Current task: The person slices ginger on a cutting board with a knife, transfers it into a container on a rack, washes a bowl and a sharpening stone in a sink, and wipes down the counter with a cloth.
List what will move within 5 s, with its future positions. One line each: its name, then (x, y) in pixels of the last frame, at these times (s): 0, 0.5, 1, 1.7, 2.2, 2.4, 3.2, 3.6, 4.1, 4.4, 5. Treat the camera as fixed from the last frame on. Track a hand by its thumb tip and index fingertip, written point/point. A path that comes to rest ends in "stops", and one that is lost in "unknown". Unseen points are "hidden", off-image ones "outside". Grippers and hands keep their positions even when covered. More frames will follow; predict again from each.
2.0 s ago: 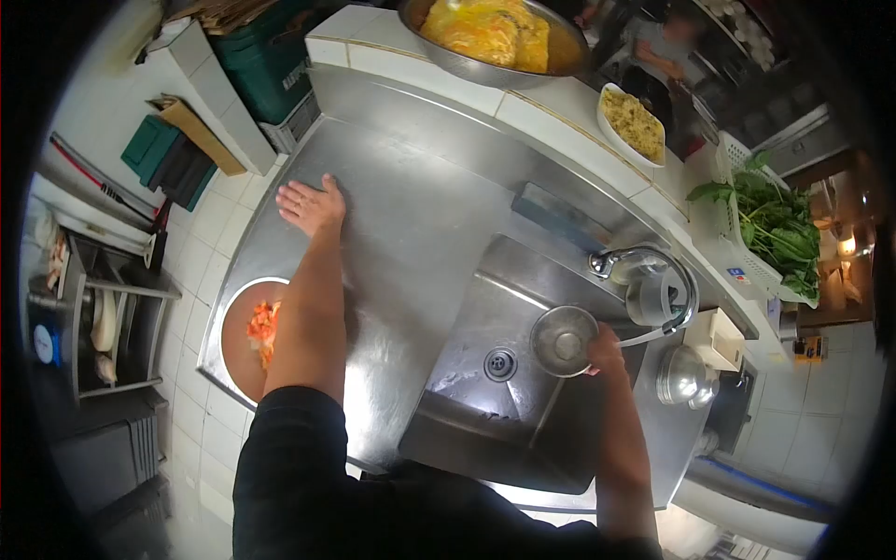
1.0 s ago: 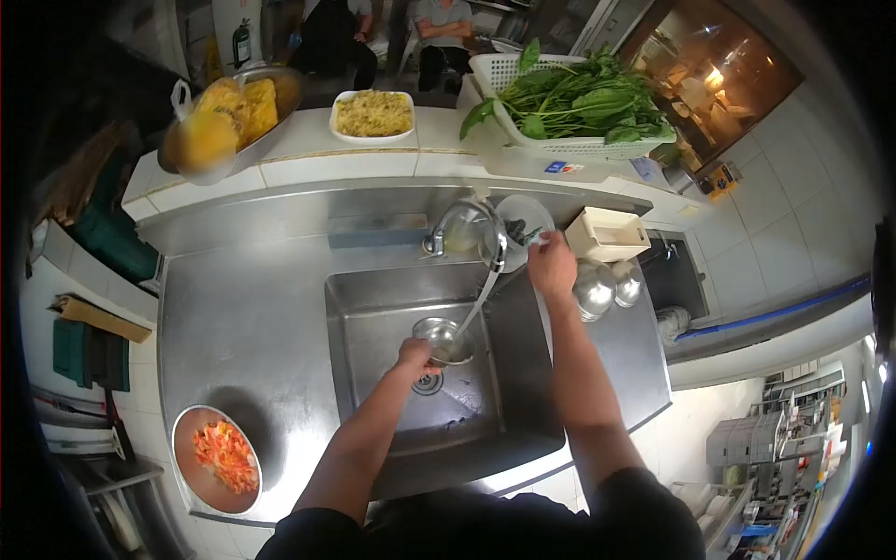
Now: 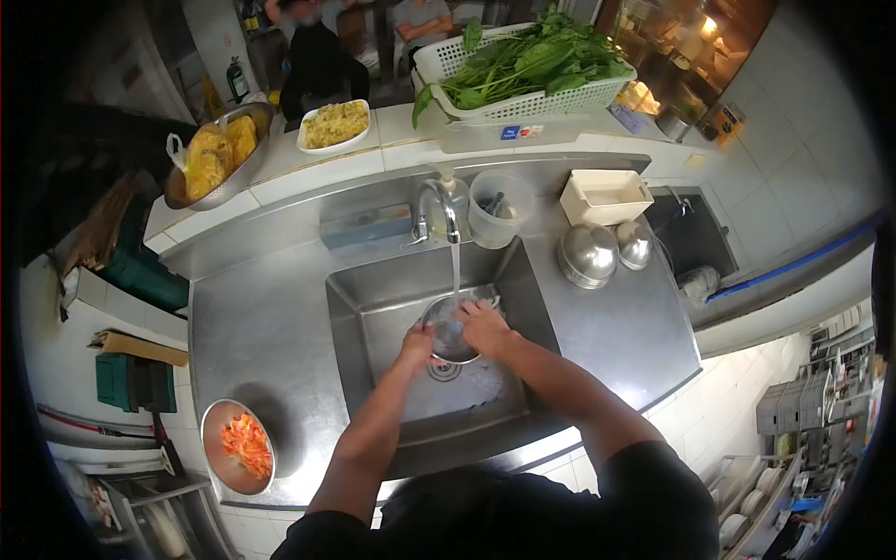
small steel bowl: (448, 329) (451, 325) (447, 301) (466, 293) (461, 311) (473, 293) (466, 299) (476, 293) (464, 304) (452, 308) (438, 277)
blue-green scouring sponge: (480, 304) (464, 292) hidden hidden (494, 284) hidden hidden hidden (511, 196) (499, 203) (499, 203)
left hand: (430, 316)/(431, 315) (424, 293)/(428, 301) (408, 273)/(433, 274) (449, 267)/(449, 273) (428, 300)/(435, 299) (470, 299)/(457, 291) (451, 317)/(442, 290) (448, 291)/(445, 281) (454, 316)/(457, 313) (446, 326)/(452, 322) (397, 314)/(410, 322)
right hand: (476, 337)/(463, 328) (450, 314)/(447, 285) (453, 274)/(454, 269) (481, 266)/(481, 250) (473, 287)/(480, 266) (466, 277)/(466, 281) (467, 315)/(469, 313) (487, 298)/(494, 299) (529, 182)/(529, 186) (436, 246)/(426, 257) (462, 283)/(451, 292)

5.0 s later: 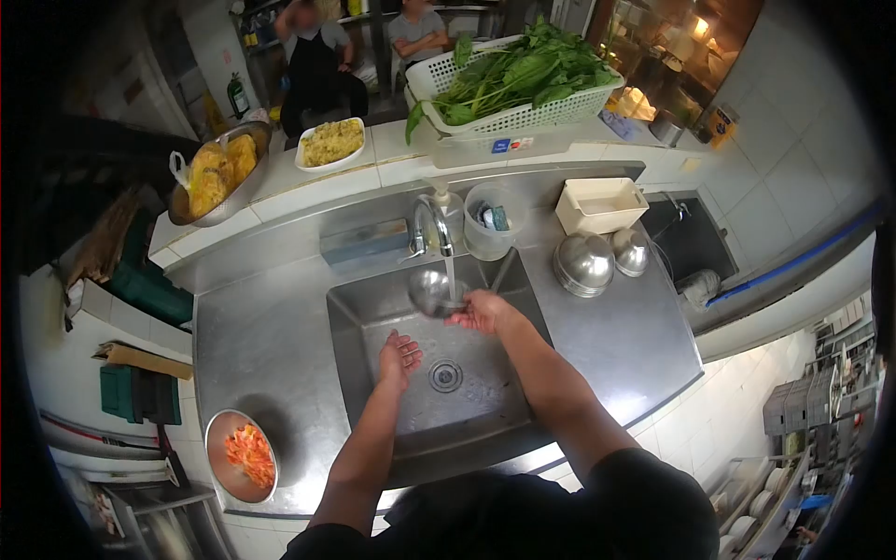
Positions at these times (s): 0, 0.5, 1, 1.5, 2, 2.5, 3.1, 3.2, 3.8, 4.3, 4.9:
small steel bowl: (435, 290) (423, 299) (461, 324) (421, 319) (402, 256) (444, 318) (472, 318) (456, 306) (417, 271) (513, 349) (534, 416)
left hand: (396, 327)/(409, 334) (437, 323)/(444, 325) (460, 244)/(461, 244) (364, 323)/(357, 319) (369, 372)/(364, 368) (437, 339)/(440, 337) (466, 277)/(465, 287) (411, 285)/(411, 294) (392, 330)/(394, 327) (459, 274)/(470, 274) (444, 332)/(429, 310)
right hand: (459, 295)/(448, 304) (445, 279)/(416, 265) (469, 332)/(464, 335) (441, 328)/(439, 318) (421, 264)/(403, 272) (464, 302)/(447, 277) (476, 336)/(469, 337) (468, 324)/(462, 326) (429, 274)/(416, 287) (529, 368)/(529, 335) (567, 448)/(570, 422)

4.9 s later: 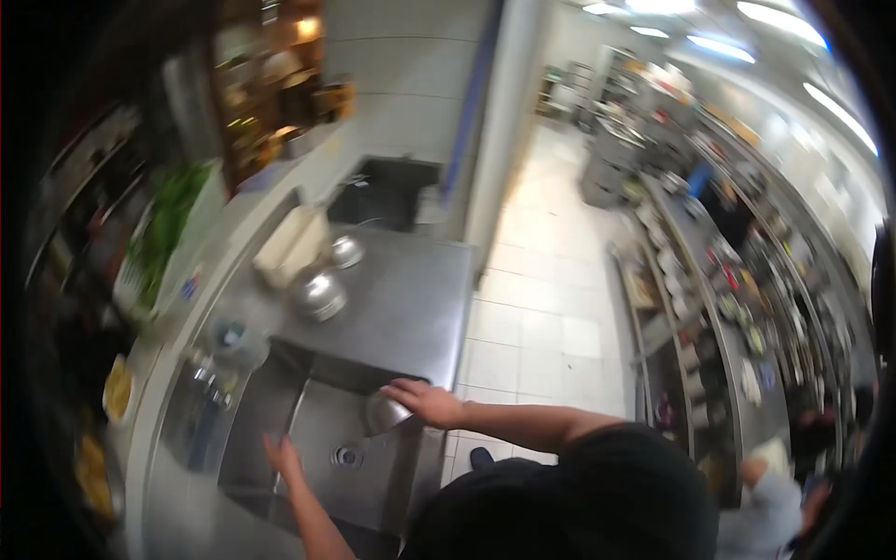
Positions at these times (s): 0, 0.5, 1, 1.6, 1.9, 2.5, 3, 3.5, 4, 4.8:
small steel bowl: (389, 409) (401, 440) (404, 316) (346, 240) (347, 250) stops
left hand: (283, 431)/(266, 429) (427, 431)/(398, 400) (451, 302)/(409, 283) (378, 217)/(342, 200) (385, 213)/(349, 196) (510, 228)/(501, 222) (442, 196)/(420, 199) (370, 163)/(363, 184) (360, 161)/(354, 180) (370, 153)/(359, 167)
right hand: (411, 400)/(385, 386) (435, 421)/(414, 413) (540, 324)/(532, 297) (607, 391)/(607, 391) (589, 340)/(587, 341) (604, 310)/(600, 314) (598, 287)/(594, 291) (576, 258)/(575, 263) (560, 236)/(560, 240) (566, 249)/(565, 252)

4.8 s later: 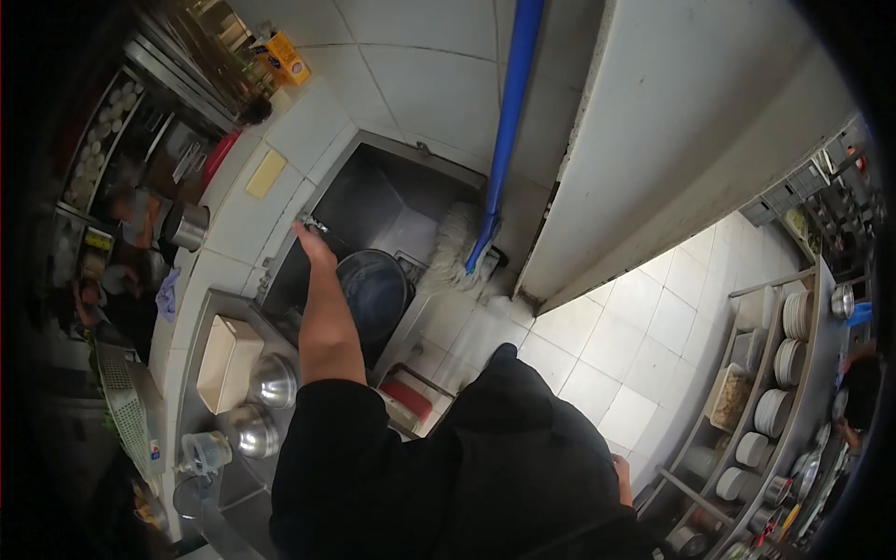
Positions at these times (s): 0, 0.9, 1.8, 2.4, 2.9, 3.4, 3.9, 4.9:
left hand: (291, 217)/(297, 220) (487, 342)/(481, 336) (583, 426)/(588, 412) (605, 421)/(604, 406) (692, 419)/(693, 410) (680, 412)/(675, 404) (704, 420)/(700, 414) (692, 434)/(688, 426)
right hand: (607, 454)/(606, 450) (600, 447)/(594, 453) (538, 541)/(536, 535) (561, 548)/(555, 544) (636, 544)/(625, 542) (596, 541)/(587, 539) (652, 531)/(646, 530) (634, 545)/(627, 543)

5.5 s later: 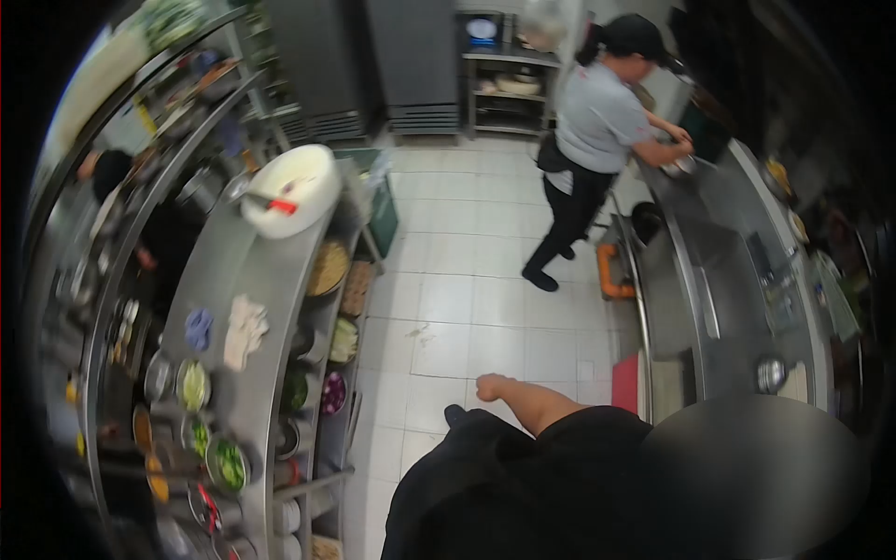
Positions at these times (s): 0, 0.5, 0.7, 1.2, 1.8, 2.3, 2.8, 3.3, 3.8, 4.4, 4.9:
blue-gray sharpening stone: hidden (761, 255) (761, 255) (761, 255) (761, 255) (761, 255) (761, 255) (761, 255) (763, 257) (762, 260) (746, 273)
left hand: (401, 509)/(403, 520) (387, 382)/(388, 387) (419, 393)/(414, 396) (416, 334)/(409, 339) (492, 276)/(485, 277) (635, 247)/(631, 247) (736, 233)/(736, 234) (761, 245)/(769, 241) (763, 250)/(774, 245) (761, 246)/(766, 241) (762, 257)/(759, 262)
right hand: (479, 387)/(484, 387) (563, 400)/(562, 405) (569, 430)/(569, 436) (568, 322)/(566, 329) (601, 390)/(599, 398) (706, 287)/(697, 288) (755, 260)/(758, 270) (752, 262)/(751, 268) (762, 274)/(757, 275) (766, 278)/(761, 275) (767, 274)/(756, 264)

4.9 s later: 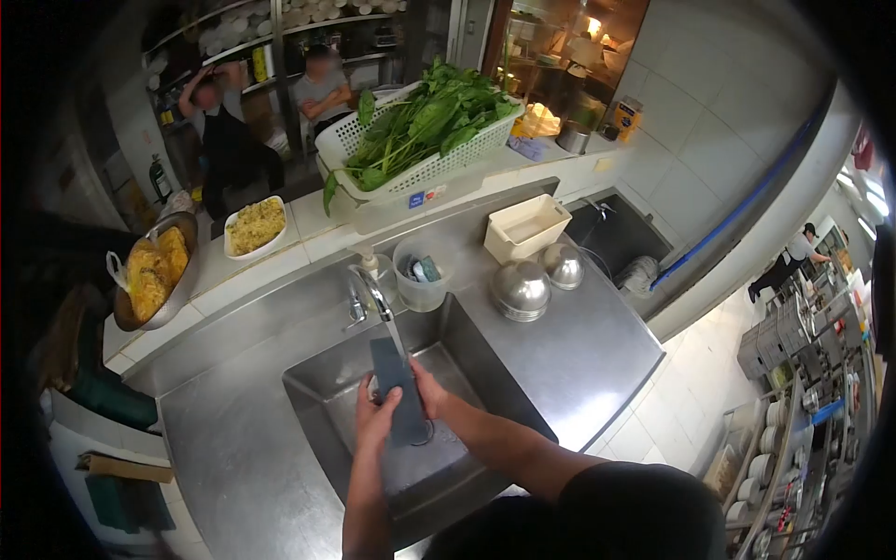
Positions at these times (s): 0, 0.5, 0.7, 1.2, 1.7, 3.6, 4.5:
blue-gray sharpening stone: (398, 389) (419, 409) (422, 405) (403, 384) (423, 449) (706, 478) (710, 462)
left hand: (398, 383)/(384, 372) (412, 342)/(377, 329) (432, 342)/(394, 326) (407, 392)/(397, 395) (444, 451)/(426, 468) (716, 472)/(715, 476) (719, 471)/(719, 454)
right hand: (407, 351)/(381, 373) (411, 350)/(385, 374) (419, 338)/(386, 352) (405, 344)/(380, 370) (352, 311)/(347, 329) (529, 528)/(510, 537) (725, 541)/(719, 546)

